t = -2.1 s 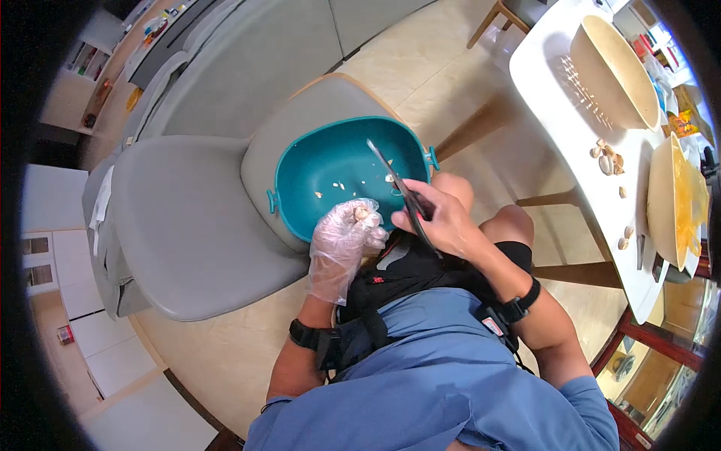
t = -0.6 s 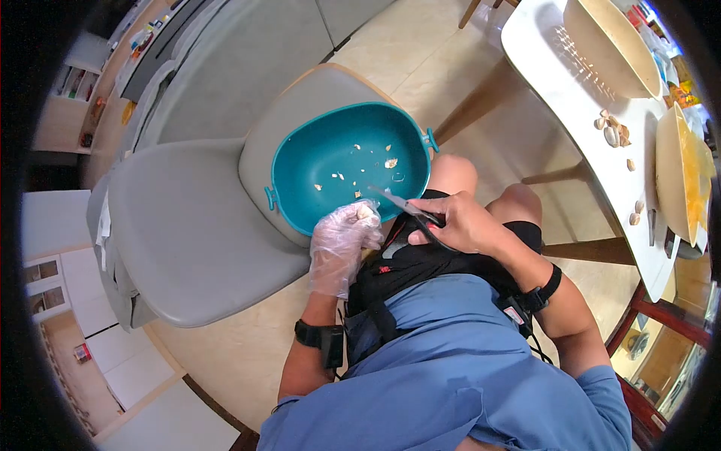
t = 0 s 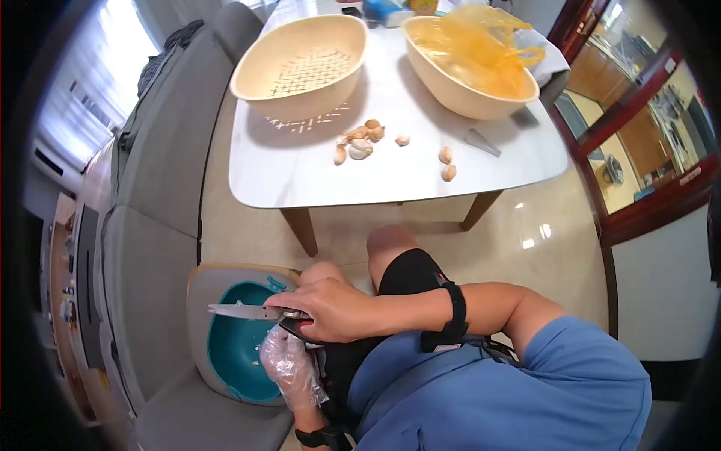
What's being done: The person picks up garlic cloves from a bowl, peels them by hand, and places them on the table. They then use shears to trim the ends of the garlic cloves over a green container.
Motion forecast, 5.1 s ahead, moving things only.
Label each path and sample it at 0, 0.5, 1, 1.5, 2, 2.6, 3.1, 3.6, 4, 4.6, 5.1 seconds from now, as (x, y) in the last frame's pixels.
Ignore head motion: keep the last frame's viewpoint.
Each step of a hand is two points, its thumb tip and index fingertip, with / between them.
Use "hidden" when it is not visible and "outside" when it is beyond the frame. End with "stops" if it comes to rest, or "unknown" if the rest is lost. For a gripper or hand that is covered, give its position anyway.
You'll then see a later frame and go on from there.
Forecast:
black-handled kitchen shears: (274, 312) (389, 142) (435, 131) (476, 140) (437, 144) (462, 149) (471, 157) (289, 284) (265, 314) (288, 332) (303, 337)
tan garlic clove: hidden hidden hidden hidden hidden hidden (353, 134) (297, 316) (283, 350) (272, 363) (290, 354)
left hand: (296, 328)/(298, 325) (329, 278)/(333, 275) (362, 173)/(356, 144) (371, 148)/(360, 136) (362, 150)/(355, 143) (386, 139)/(381, 136) (369, 129)/(361, 131) (305, 319)/(301, 304) (291, 350)/(286, 334) (282, 359)/(290, 350) (299, 364)/(297, 350)
right hand: (298, 324)/(271, 301) (409, 170)/(396, 136) (445, 156)/(440, 121) (469, 165)/(475, 134) (439, 175)/(443, 141) (454, 174)/(462, 142) (456, 184)/(465, 148) (303, 303)/(285, 273) (279, 346)/(265, 320) (314, 329)/(282, 324) (328, 334)/(294, 331)

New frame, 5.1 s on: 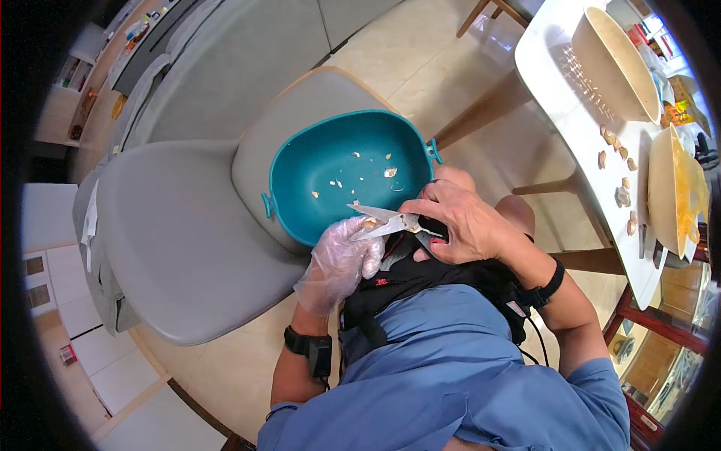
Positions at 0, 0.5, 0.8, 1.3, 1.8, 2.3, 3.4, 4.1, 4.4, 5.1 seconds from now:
black-handled kitchen shears: (407, 222) (411, 226) (412, 227) (415, 234) (411, 237) (410, 237) (409, 238) (373, 179) (357, 186) (368, 184)
left hand: (371, 241)/(380, 226) (375, 244)/(380, 228) (370, 242)/(378, 233) (377, 236)/(384, 235) (376, 233)/(386, 236) (377, 232)/(385, 236) (379, 236)/(381, 246) (371, 223)/(372, 203) (375, 228)/(379, 211) (372, 230)/(378, 214)
right hand: (431, 242)/(406, 209) (433, 248)/(409, 217) (435, 244)/(411, 216) (424, 264)/(411, 224) (418, 270)/(407, 231) (413, 271)/(402, 233) (415, 270)/(407, 234) (368, 212)/(371, 178) (371, 209)/(358, 172) (371, 220)/(360, 185)

